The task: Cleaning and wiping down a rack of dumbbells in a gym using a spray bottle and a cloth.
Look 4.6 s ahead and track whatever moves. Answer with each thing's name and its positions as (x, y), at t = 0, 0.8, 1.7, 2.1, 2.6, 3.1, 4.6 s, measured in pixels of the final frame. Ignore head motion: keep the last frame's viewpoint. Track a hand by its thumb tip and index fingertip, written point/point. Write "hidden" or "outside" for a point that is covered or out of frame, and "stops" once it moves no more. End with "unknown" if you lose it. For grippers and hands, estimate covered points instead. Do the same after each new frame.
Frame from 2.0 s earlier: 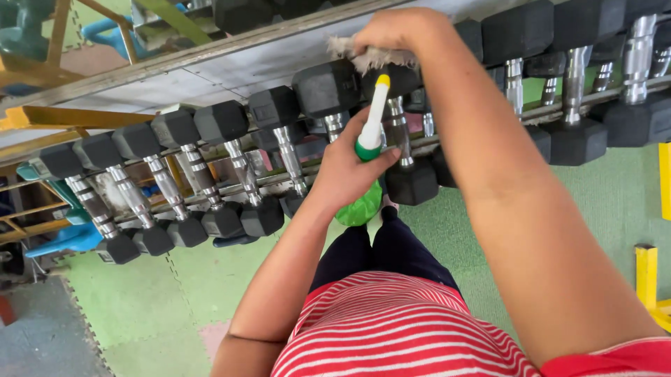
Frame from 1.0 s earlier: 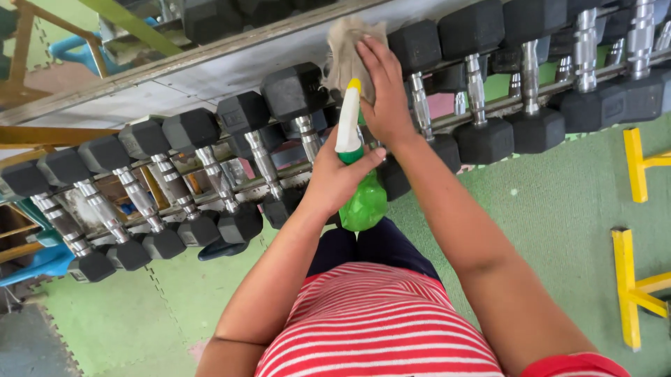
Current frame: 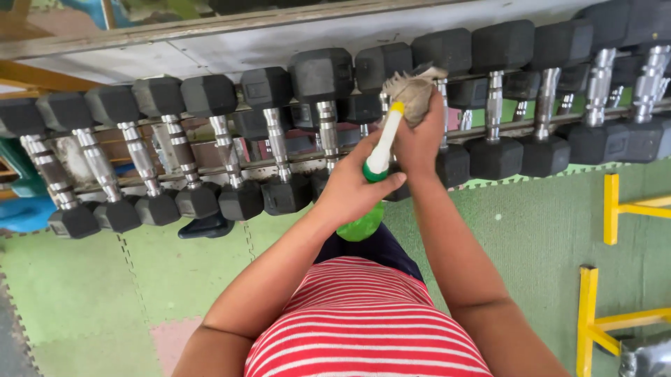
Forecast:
green spray bottle with white nozzle: (373, 176) (379, 167) (384, 174) (387, 179) (391, 212) (384, 223) (362, 208)
beige cleaning cloth: (412, 93) (379, 59) (385, 62) (390, 99) (382, 157) (409, 206) (383, 128)
left hand: (401, 180)/(384, 129) (409, 168)/(387, 127) (412, 170)/(390, 142) (410, 174)/(371, 143) (414, 215)/(381, 173) (398, 230)/(371, 189) (377, 216)/(373, 170)
right hand: (392, 109)/(413, 87) (380, 77)/(378, 43) (386, 87)/(395, 53) (384, 125)/(411, 87) (407, 197)/(387, 170) (419, 194)/(403, 188) (385, 142)/(397, 109)

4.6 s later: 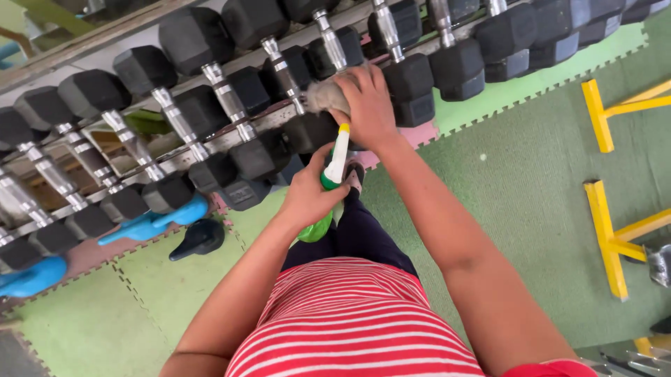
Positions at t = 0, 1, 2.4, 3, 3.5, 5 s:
green spray bottle with white nozzle: (330, 182) (346, 186) (348, 144) (335, 147) (325, 157) (316, 164)
beige cleaning cloth: (329, 96) (383, 137) (340, 43) (334, 14) (296, 24) (289, 21)
left hand: (346, 185)/(331, 141) (357, 194)/(342, 147) (369, 141)/(322, 110) (354, 147)/(316, 109) (346, 162)/(318, 112) (335, 171)/(315, 122)
right hand: (337, 110)/(337, 72) (386, 129)/(371, 123) (328, 62)/(347, 26) (343, 51)/outside (282, 26)/(287, 20) (283, 27)/(270, 9)

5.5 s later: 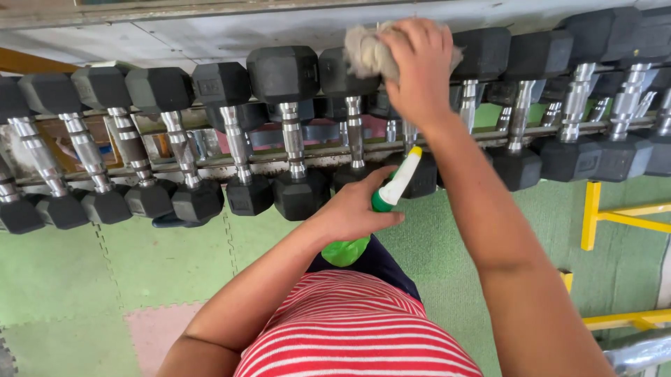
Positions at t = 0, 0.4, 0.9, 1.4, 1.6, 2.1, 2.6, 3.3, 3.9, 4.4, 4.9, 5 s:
green spray bottle with white nozzle: (383, 203) (387, 211) (383, 214) (369, 212) (368, 216) (374, 215) (395, 207) (426, 195) (439, 209) (429, 199) (418, 189) (420, 191)
beige cleaning cloth: (377, 52) (401, 107) (414, 115) (411, 197) (396, 214) (429, 200) (408, 148) (431, 176) (446, 169) (422, 134) (389, 93) (394, 90)
left hand: (401, 221)/(394, 166) (399, 232)/(399, 173) (395, 234)/(396, 176) (382, 228)/(380, 173) (380, 232)/(382, 176) (392, 223)/(382, 171) (417, 209)/(395, 165) (438, 205)/(410, 157) (458, 215)/(437, 163) (448, 205)/(417, 155) (434, 195)/(402, 145) (436, 197)/(404, 145)
right hand: (391, 81)/(384, 42) (408, 141)/(406, 91) (412, 142)/(410, 108) (397, 222)/(401, 193) (397, 212)/(399, 192) (434, 213)/(433, 185) (407, 185)/(410, 144) (429, 160)/(402, 161) (452, 161)/(433, 158) (442, 172)/(437, 136) (392, 120)/(424, 71) (385, 116)/(421, 63)

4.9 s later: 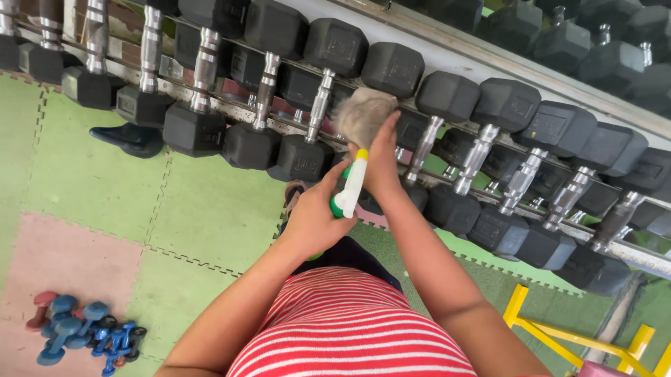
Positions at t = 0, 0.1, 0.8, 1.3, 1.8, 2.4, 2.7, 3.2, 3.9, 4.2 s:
green spray bottle with white nozzle: (342, 205) (342, 208) (335, 196) (324, 185) (319, 183) (306, 184) (305, 187) (302, 192) (304, 218) (298, 214)
beige cleaning cloth: (364, 115) (370, 115) (376, 82) (385, 74) (369, 78) (370, 92) (355, 129) (344, 183) (350, 225) (351, 231)
left hand: (353, 217)/(344, 160) (354, 220)/(347, 160) (345, 213)/(359, 156) (334, 203)/(352, 151) (330, 201)/(350, 153) (318, 199)/(330, 159) (318, 203)/(332, 162) (314, 207)/(325, 164) (310, 235)/(328, 194) (303, 231)/(321, 191)
right hand: (357, 141)/(400, 110) (354, 135)/(402, 102) (372, 105)/(390, 67) (375, 71)/(382, 74) (369, 80)/(377, 71) (356, 129)/(385, 89) (338, 154)/(381, 129) (338, 208)/(354, 164) (359, 217)/(352, 201) (369, 226)/(364, 211)

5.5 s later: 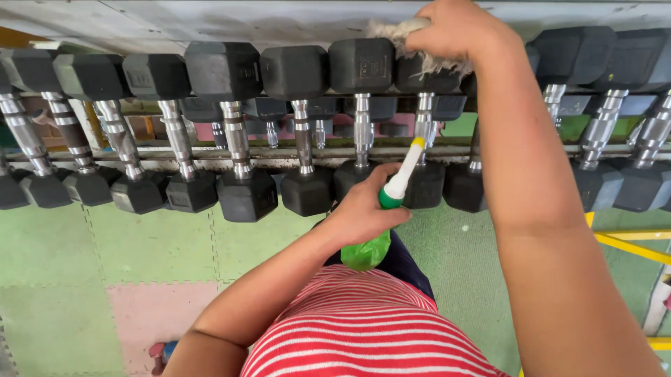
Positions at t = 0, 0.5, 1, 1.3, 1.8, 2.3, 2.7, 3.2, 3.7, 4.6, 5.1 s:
green spray bottle with white nozzle: (389, 201) (396, 197) (408, 194) (420, 187) (436, 172) (442, 146) (444, 155) (430, 180) (411, 206) (406, 229) (409, 230)
beige cleaning cloth: (419, 44) (411, 23) (444, 37) (445, 25) (409, 23) (460, 60) (421, 65) (459, 136) (454, 200) (447, 185) (469, 184)
left hand: (406, 214)/(400, 165) (414, 212)/(410, 161) (429, 207)/(418, 160) (446, 201)/(434, 156) (467, 176)/(444, 144) (469, 145)/(426, 110) (471, 157)/(426, 118) (453, 184)/(418, 136) (418, 218)/(400, 162) (414, 244)/(418, 190) (418, 243)/(421, 191)
right hand: (414, 41)/(419, 26) (419, 18)/(432, 7) (447, 47)/(460, 18) (422, 31)/(424, 32) (416, 55)/(415, 17) (450, 95)/(465, 44) (414, 72)/(426, 53) (448, 174)/(439, 133) (447, 203)/(453, 183) (453, 181)/(433, 164) (462, 191)/(454, 175)

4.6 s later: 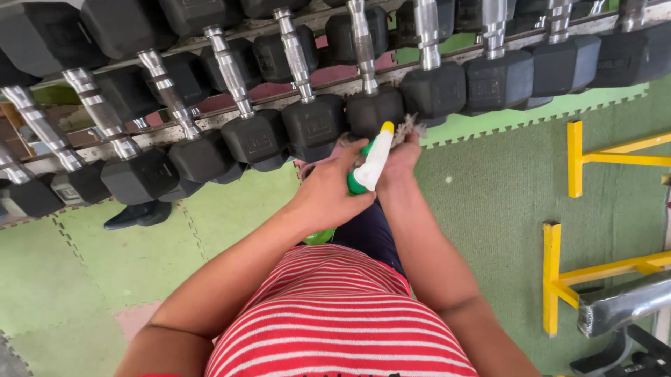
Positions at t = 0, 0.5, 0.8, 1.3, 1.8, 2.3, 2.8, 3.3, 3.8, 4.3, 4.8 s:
green spray bottle with white nozzle: (359, 182) (363, 182) (367, 180) (381, 174) (391, 155) (399, 127) (411, 120) (412, 121) (406, 117) (372, 120) (360, 128)
beige cleaning cloth: (406, 132) (423, 124) (401, 108) (432, 48) (383, 29) outside outside outside outside (344, 47) (355, 4)
left hand: (369, 195)/(363, 138) (374, 194)/(367, 138) (378, 192)/(368, 135) (391, 188)/(380, 128) (405, 168)/(384, 108) (417, 134)/(379, 80) (432, 126)/(385, 77) (433, 126)/(384, 79) (425, 122)/(379, 74) (390, 127)/(347, 74) (372, 142)/(347, 76)
right hand: (411, 127)/(387, 114) (416, 132)/(406, 118) (381, 139)/(407, 102) (412, 75)/(429, 47) (378, 56)/(411, 0) outside outside outside (367, 11)/outside (366, 68)/(341, 29) (351, 27)/outside

